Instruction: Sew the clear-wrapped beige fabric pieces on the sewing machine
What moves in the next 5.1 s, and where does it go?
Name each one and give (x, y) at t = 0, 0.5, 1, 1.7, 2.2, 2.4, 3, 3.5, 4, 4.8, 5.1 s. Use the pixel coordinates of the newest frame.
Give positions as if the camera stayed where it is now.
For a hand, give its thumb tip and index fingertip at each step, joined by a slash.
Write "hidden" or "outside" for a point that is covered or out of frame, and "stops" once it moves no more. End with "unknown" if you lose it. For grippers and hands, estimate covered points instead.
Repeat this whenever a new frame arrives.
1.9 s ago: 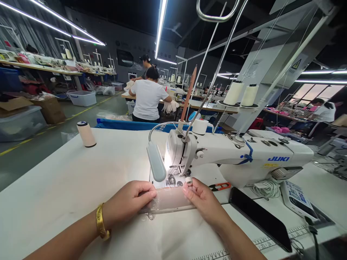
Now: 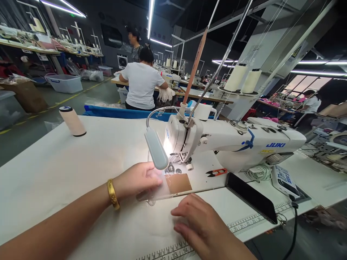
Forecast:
left hand: (165, 181)/(157, 180) (160, 175)/(153, 174) (158, 172)/(158, 173) (162, 182)/(165, 188) (160, 183)/(163, 184) (160, 180)/(161, 180) (159, 179)/(160, 180) (159, 177)/(161, 181) (161, 185)/(157, 188) (159, 186)/(162, 192) (159, 181)/(161, 186)
right hand: (179, 219)/(173, 216) (174, 219)/(175, 227) (169, 218)/(170, 227) (169, 217)/(170, 222) (174, 190)/(169, 196) (174, 188)/(170, 194) (174, 187)/(171, 194) (173, 187)/(166, 188) (174, 188)/(163, 185) (174, 188)/(167, 191) (174, 187)/(167, 190)

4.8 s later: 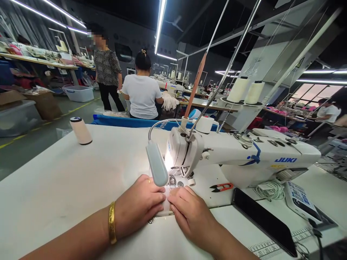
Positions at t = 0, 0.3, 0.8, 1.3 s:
sheer translucent fabric piece: (166, 199) (166, 199) (167, 196) (167, 192)
left hand: (160, 201)/(163, 207) (160, 194)/(162, 200) (158, 200)/(158, 212) (160, 194)/(158, 206)

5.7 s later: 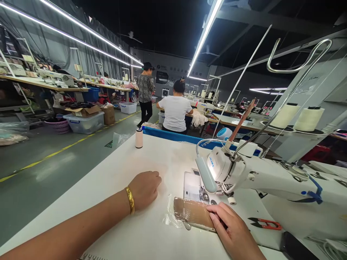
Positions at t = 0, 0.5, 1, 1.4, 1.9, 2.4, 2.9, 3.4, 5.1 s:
sheer translucent fabric piece: hidden hidden hidden hidden hidden (116, 139) (191, 214) (208, 214) (205, 212)
right hand: (213, 213)/(206, 213) (213, 213)/(206, 214) (172, 202)/(164, 192) (169, 188)/(167, 186) (166, 187)/(165, 183) (161, 193)/(157, 190) (206, 232)/(201, 233) (218, 209)/(221, 216) (246, 227)/(222, 212)

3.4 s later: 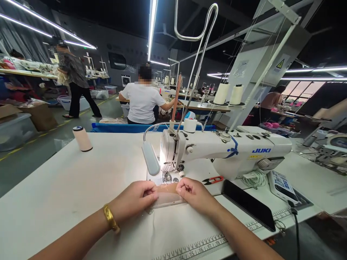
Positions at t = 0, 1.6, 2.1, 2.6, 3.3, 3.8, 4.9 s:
sheer translucent fabric piece: (167, 197) (160, 198) (169, 192) (158, 194) (159, 193) (160, 194) hidden
left hand: (160, 197)/(151, 202) (172, 229)/(170, 232) (167, 190)/(150, 200) (165, 185)/(156, 191) (159, 182)/(156, 183) (157, 181)/(157, 182) unknown
right hand: (176, 189)/(179, 193) (186, 199)/(173, 192) (175, 194)/(180, 195) (179, 202)/(176, 200) (168, 221)/(169, 225) (171, 218)/(172, 228) (175, 213)/(174, 223)

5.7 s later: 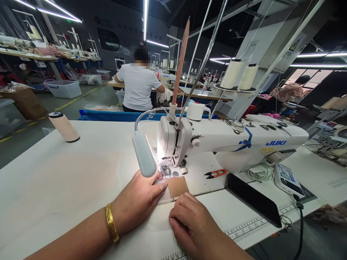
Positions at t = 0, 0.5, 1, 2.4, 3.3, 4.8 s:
left hand: (162, 185)/(165, 190) (161, 187)/(164, 192) (156, 185)/(160, 183) (153, 188)/(155, 188) (154, 189)/(155, 196) (158, 182)/(156, 193)
right hand: (175, 216)/(175, 228) (176, 195)/(166, 195) (173, 193)/(163, 192) (172, 195)/(166, 201) (171, 191)/(162, 191) (174, 194)/(164, 199)

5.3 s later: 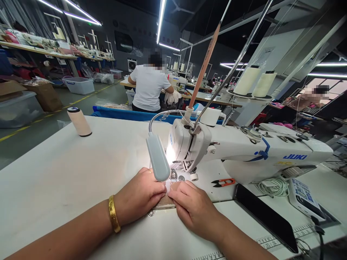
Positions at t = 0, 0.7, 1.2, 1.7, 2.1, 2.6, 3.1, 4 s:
sheer translucent fabric piece: (167, 189) (167, 186) (168, 183) stops
left hand: (163, 189)/(162, 199) (162, 187)/(162, 198) (162, 182)/(163, 190) (162, 177)/(162, 185) (162, 179)/(164, 187) (165, 181)/(165, 190) (165, 180)/(165, 189) (161, 177)/(164, 181)
right hand: (180, 199)/(169, 200) (179, 196)/(169, 197) (181, 191)/(169, 188) (180, 192)/(168, 187) (180, 192)/(168, 186) (180, 193)/(168, 189) (180, 195)/(168, 190) (184, 186)/(176, 180)

